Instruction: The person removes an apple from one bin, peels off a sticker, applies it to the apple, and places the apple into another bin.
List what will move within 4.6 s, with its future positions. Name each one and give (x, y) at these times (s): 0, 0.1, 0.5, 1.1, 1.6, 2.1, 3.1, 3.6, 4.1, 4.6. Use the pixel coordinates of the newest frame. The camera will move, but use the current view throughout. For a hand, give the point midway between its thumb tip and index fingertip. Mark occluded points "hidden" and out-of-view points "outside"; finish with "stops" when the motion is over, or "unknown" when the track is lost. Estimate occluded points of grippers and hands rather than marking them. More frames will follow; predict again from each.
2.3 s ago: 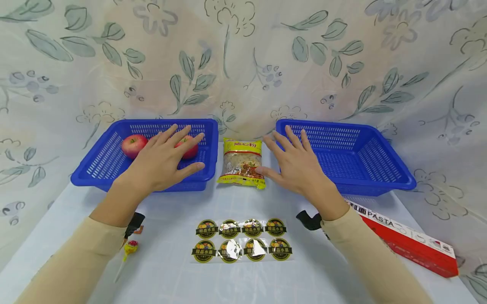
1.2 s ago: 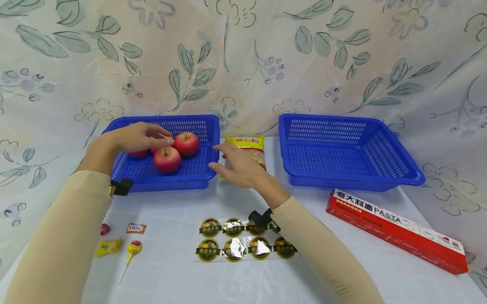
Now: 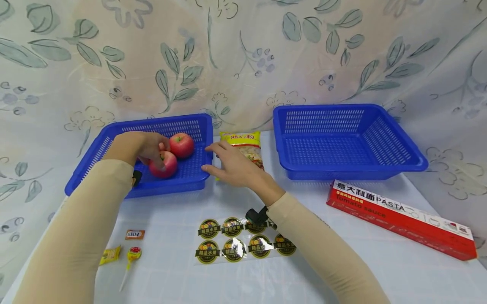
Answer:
red apple: (164, 165) (164, 165) (163, 160) (188, 161) (233, 178) (246, 188) (243, 191) stops
left hand: (168, 162) (168, 162) (166, 155) (188, 152) (231, 174) (244, 186) (205, 231) stops
right hand: (205, 159) (205, 159) (205, 159) (213, 161) (242, 178) (256, 188) (260, 188) (234, 200) (212, 221) (212, 224)

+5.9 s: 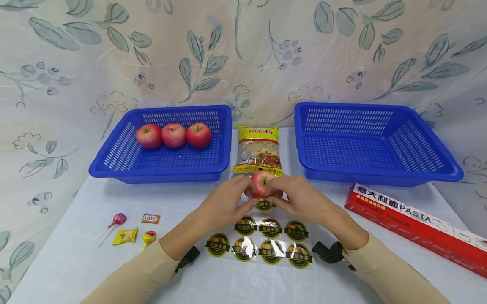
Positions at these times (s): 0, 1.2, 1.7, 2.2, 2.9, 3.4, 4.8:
red apple: (263, 186) (265, 183) (266, 185) (266, 186) (266, 186) (304, 188) (322, 129)
round black and gold sticker: (265, 203) (266, 199) (267, 198) (265, 197) (265, 196) (307, 200) (324, 135)
left hand: (257, 201) (257, 195) (257, 197) (258, 198) (256, 197) (280, 175) (309, 157)
right hand: (269, 200) (274, 192) (274, 192) (268, 188) (269, 187) (308, 189) (325, 129)

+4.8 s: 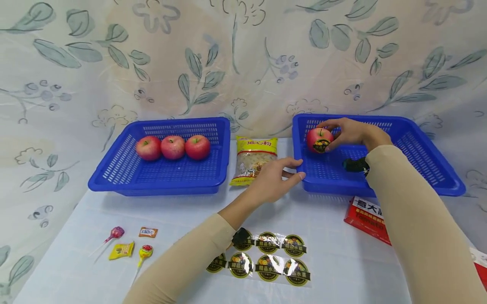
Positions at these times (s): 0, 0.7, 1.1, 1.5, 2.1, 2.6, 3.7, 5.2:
red apple: (198, 147) (198, 147) (198, 147) (198, 147) (198, 147) (197, 148) (220, 156) (258, 204)
left hand: (306, 169) (282, 161) (228, 139) (207, 138) (200, 143) (201, 143) (222, 152) (255, 203)
right hand: (323, 139) (327, 138) (311, 146) (270, 165) (230, 176) (225, 174) (247, 161) (265, 203)

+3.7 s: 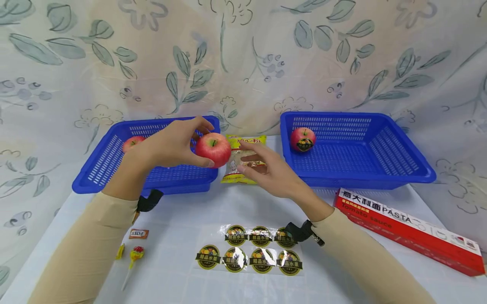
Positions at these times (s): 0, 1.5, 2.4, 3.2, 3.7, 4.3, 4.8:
red apple: (213, 150) (251, 198) stops
round black and gold sticker: (236, 236) (236, 236) (236, 236) (233, 240) (246, 229) (253, 213) (253, 212)
left hand: (214, 148) (248, 198) (224, 234) (220, 241) (238, 229) (246, 212) (246, 209)
right hand: (239, 156) (258, 197) (251, 216) (238, 235) (251, 222) (259, 210) (259, 205)

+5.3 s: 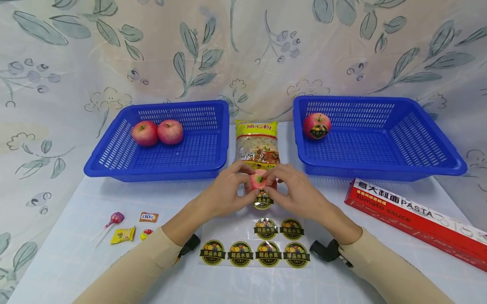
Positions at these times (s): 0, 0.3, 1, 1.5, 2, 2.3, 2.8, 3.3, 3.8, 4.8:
red apple: (260, 182) (260, 184) (262, 185) (261, 185) (261, 185) (273, 192) (328, 160) (351, 119) (346, 123) (344, 130)
round black and gold sticker: (263, 199) (261, 199) (261, 195) (260, 196) (262, 196) (276, 204) (335, 171) (355, 124) (350, 127) (346, 136)
left hand: (253, 196) (253, 198) (252, 198) (252, 198) (250, 197) (252, 188) (300, 158) (306, 153) (306, 154) (248, 133)
right hand: (268, 190) (265, 190) (263, 192) (264, 187) (263, 187) (273, 192) (328, 162) (353, 118) (349, 121) (318, 115)

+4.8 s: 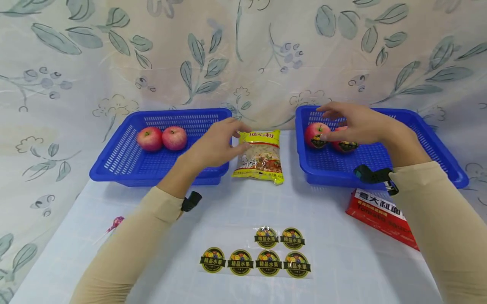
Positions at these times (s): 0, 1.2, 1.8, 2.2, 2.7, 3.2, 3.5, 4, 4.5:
pale red apple: (174, 139) (176, 138) (180, 131) (205, 137) (241, 163) (261, 185) (263, 193) stops
left hand: (252, 139) (177, 134) (182, 127) (207, 133) (241, 162) (261, 186) (265, 192) (251, 209) (258, 237)
right hand: (321, 124) (223, 157) (226, 156) (243, 154) (259, 165) (272, 183) (273, 191) (281, 196) (280, 229)

